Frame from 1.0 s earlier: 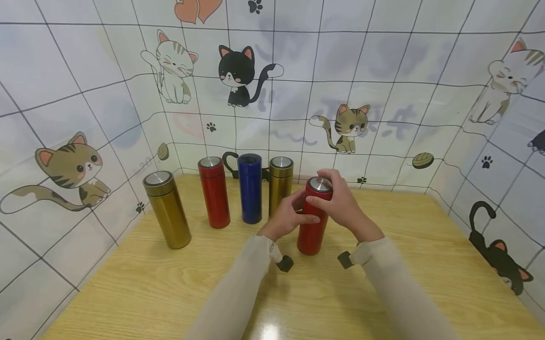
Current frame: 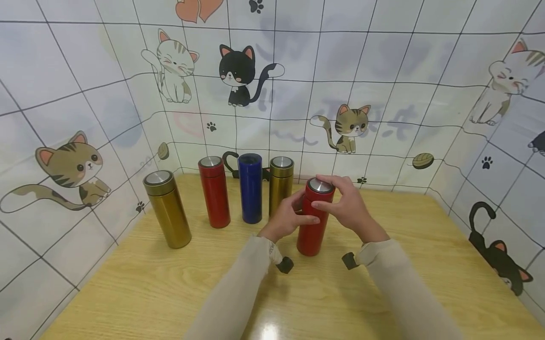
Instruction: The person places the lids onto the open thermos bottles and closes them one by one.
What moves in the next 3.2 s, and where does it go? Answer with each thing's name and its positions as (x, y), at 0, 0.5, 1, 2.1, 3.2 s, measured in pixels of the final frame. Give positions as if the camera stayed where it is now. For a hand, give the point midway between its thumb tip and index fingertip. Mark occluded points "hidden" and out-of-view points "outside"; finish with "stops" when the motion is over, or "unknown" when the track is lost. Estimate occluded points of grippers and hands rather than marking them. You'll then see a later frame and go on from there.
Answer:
right hand: (318, 190) (316, 189) (315, 189) (314, 190) (310, 182)

